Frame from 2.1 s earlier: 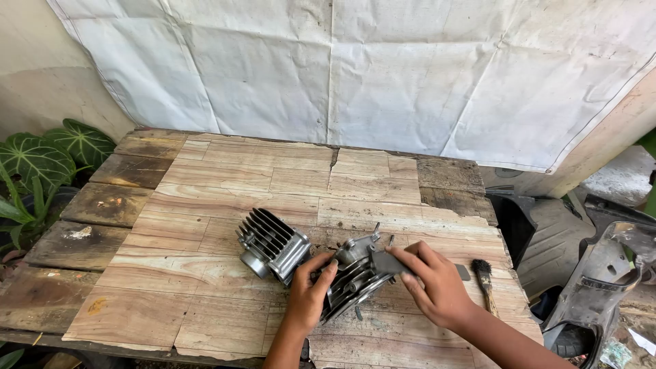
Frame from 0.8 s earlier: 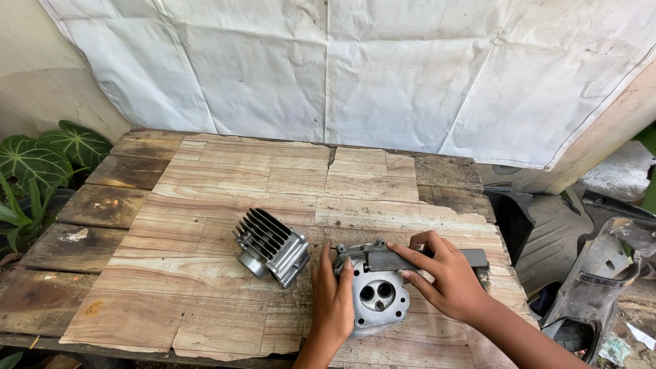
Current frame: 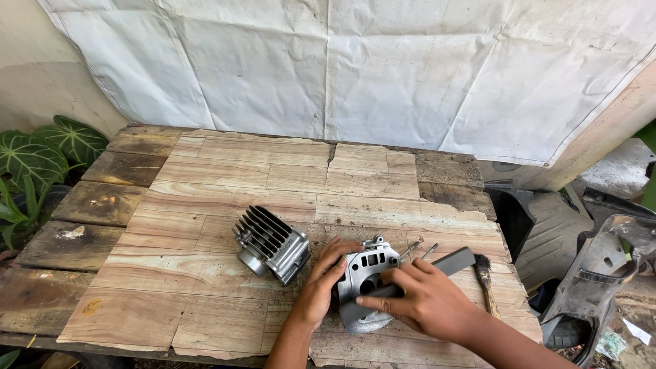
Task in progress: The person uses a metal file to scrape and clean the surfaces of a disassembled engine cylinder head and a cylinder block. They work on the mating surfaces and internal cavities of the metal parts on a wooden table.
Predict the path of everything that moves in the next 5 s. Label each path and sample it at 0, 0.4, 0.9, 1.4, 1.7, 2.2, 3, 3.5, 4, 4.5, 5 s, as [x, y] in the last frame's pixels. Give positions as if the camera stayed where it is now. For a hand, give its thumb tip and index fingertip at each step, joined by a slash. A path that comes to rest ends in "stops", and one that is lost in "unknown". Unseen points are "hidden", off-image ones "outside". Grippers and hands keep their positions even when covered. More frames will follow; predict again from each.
flat dark gray file: [408, 286] [425, 284] [434, 282] [448, 271] [440, 272] [438, 261] [431, 278] [428, 287] [428, 281] [438, 275] [414, 271]
left hand: [346, 262]/[363, 252] [341, 255]/[357, 246] [338, 252]/[349, 243] [335, 249]/[347, 243] [336, 249]/[347, 243] [335, 252]/[346, 238] [337, 250]/[347, 238] [335, 250]/[348, 239] [335, 249]/[348, 240] [335, 250]/[347, 241] [341, 252]/[345, 238]
right hand: [386, 301]/[361, 290] [400, 296]/[377, 283] [409, 300]/[389, 282] [417, 284]/[405, 263] [410, 288]/[397, 267] [399, 275]/[387, 259] [397, 297]/[380, 279] [395, 307]/[379, 291] [395, 302]/[377, 285] [405, 296]/[388, 278] [380, 290]/[365, 275]

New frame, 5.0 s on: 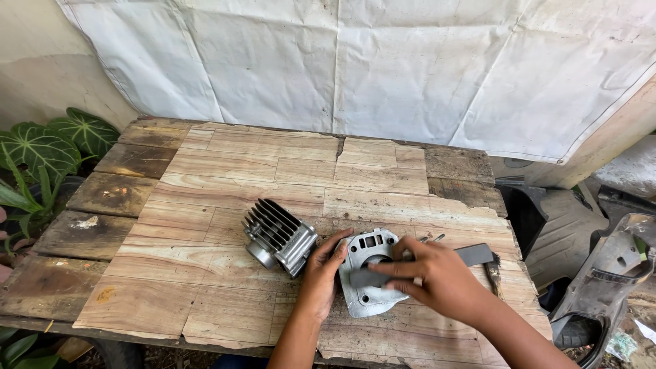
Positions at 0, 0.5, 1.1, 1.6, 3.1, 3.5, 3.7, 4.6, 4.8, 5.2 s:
flat dark gray file: [421, 266] [406, 270] [423, 270] [444, 267] [445, 258] [453, 257] [461, 258] [440, 262] [429, 261] [417, 275]
right hand: [387, 285]/[372, 270] [379, 295]/[357, 279] [398, 284]/[372, 264] [414, 277]/[396, 253] [406, 255]/[399, 234] [423, 267]/[407, 243] [428, 266]/[416, 243] [407, 272]/[392, 255] [394, 268]/[381, 249] [385, 297]/[366, 282]

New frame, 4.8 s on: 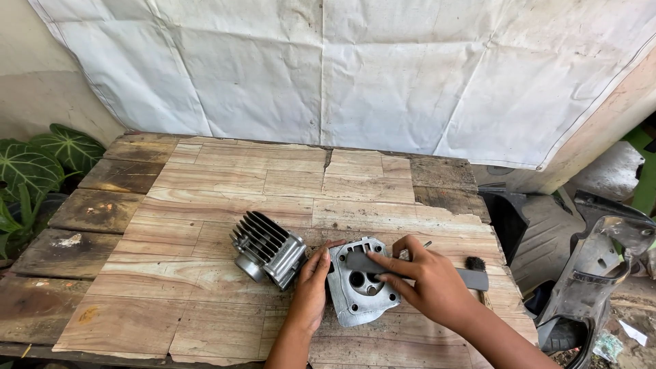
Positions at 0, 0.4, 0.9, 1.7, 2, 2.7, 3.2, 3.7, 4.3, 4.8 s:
flat dark gray file: [417, 271] [406, 285] [398, 292] [400, 282] [394, 278] [424, 283] [442, 281] [447, 273] [434, 294] [414, 302]
right hand: [384, 278]/[370, 260] [375, 308]/[356, 293] [371, 314]/[347, 303] [365, 298]/[346, 284] [364, 298]/[345, 286] [395, 306]/[376, 290] [411, 298]/[395, 279] [420, 289]/[404, 266] [405, 316]/[387, 298] [391, 335]/[367, 322]

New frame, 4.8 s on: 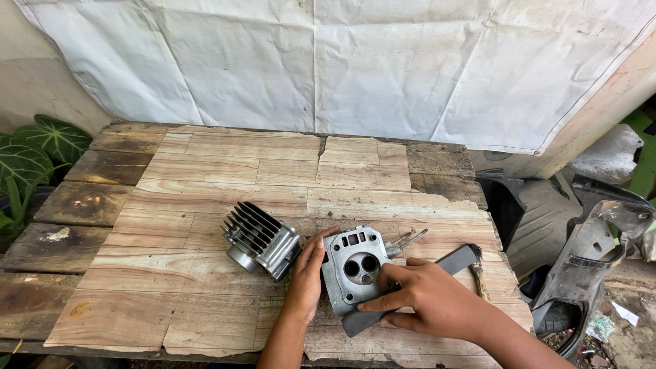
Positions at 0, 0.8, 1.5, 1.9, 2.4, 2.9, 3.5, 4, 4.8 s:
flat dark gray file: [410, 290] [391, 277] [392, 264] [391, 271] [392, 271] [391, 267] [393, 279] [400, 283] [394, 268]
right hand: [387, 323]/[363, 311] [370, 302]/[342, 290] [358, 281]/[340, 265] [362, 293]/[341, 277] [363, 292]/[340, 277] [363, 288]/[339, 272] [372, 304]/[345, 290] [374, 312]/[348, 300] [364, 288]/[343, 274]

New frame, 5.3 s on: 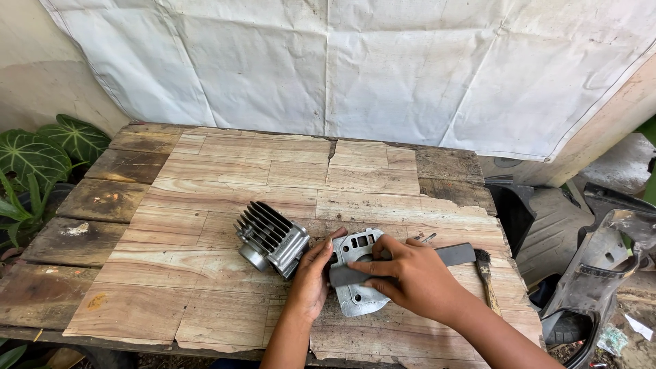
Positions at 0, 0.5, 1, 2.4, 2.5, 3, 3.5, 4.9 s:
flat dark gray file: [402, 264] [402, 266] [398, 269] [409, 282] [411, 283] [407, 284] [400, 267] [402, 254]
left hand: [330, 243]/[345, 233] [330, 245]/[345, 234] [329, 244]/[344, 232] [331, 245]/[344, 233] [330, 245]/[344, 232] [332, 244]/[346, 232] [331, 244]/[344, 233] [310, 244]/[334, 239]
right hand: [371, 283]/[351, 267] [370, 286]/[351, 270] [371, 292]/[349, 274] [388, 312]/[361, 299] [389, 311]/[362, 297] [387, 315]/[358, 305] [371, 288]/[349, 273] [360, 250]/[356, 230]

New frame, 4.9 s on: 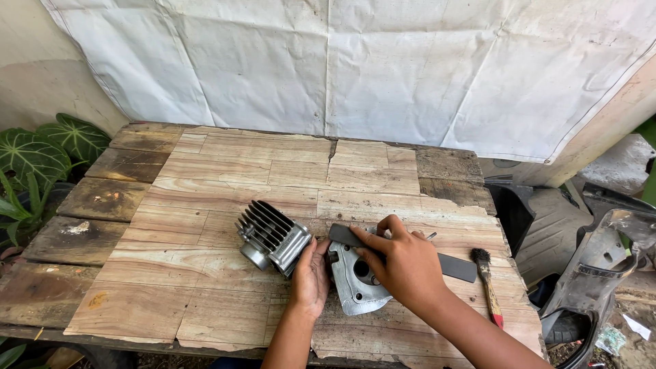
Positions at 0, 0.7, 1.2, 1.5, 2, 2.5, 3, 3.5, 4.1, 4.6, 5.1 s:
flat dark gray file: [403, 252] [402, 271] [404, 278] [401, 272] [396, 269] [397, 273] [402, 265] [411, 279] [429, 284] [405, 282] [401, 284]
left hand: [311, 242]/[335, 237] [327, 244]/[344, 233] [346, 252]/[344, 230] [344, 252]/[342, 230] [318, 245]/[342, 234] [319, 244]/[344, 232] [324, 244]/[345, 232] [349, 254]/[344, 231] [347, 255]/[343, 229] [340, 248]/[345, 232] [338, 246]/[346, 230]
right hand: [361, 248]/[357, 229] [372, 298]/[352, 280] [378, 304]/[353, 289] [372, 296]/[351, 279] [365, 290]/[344, 274] [368, 298]/[346, 280] [372, 287]/[352, 272] [391, 311]/[365, 298] [405, 311]/[381, 297] [383, 309]/[356, 295] [381, 311]/[353, 295]

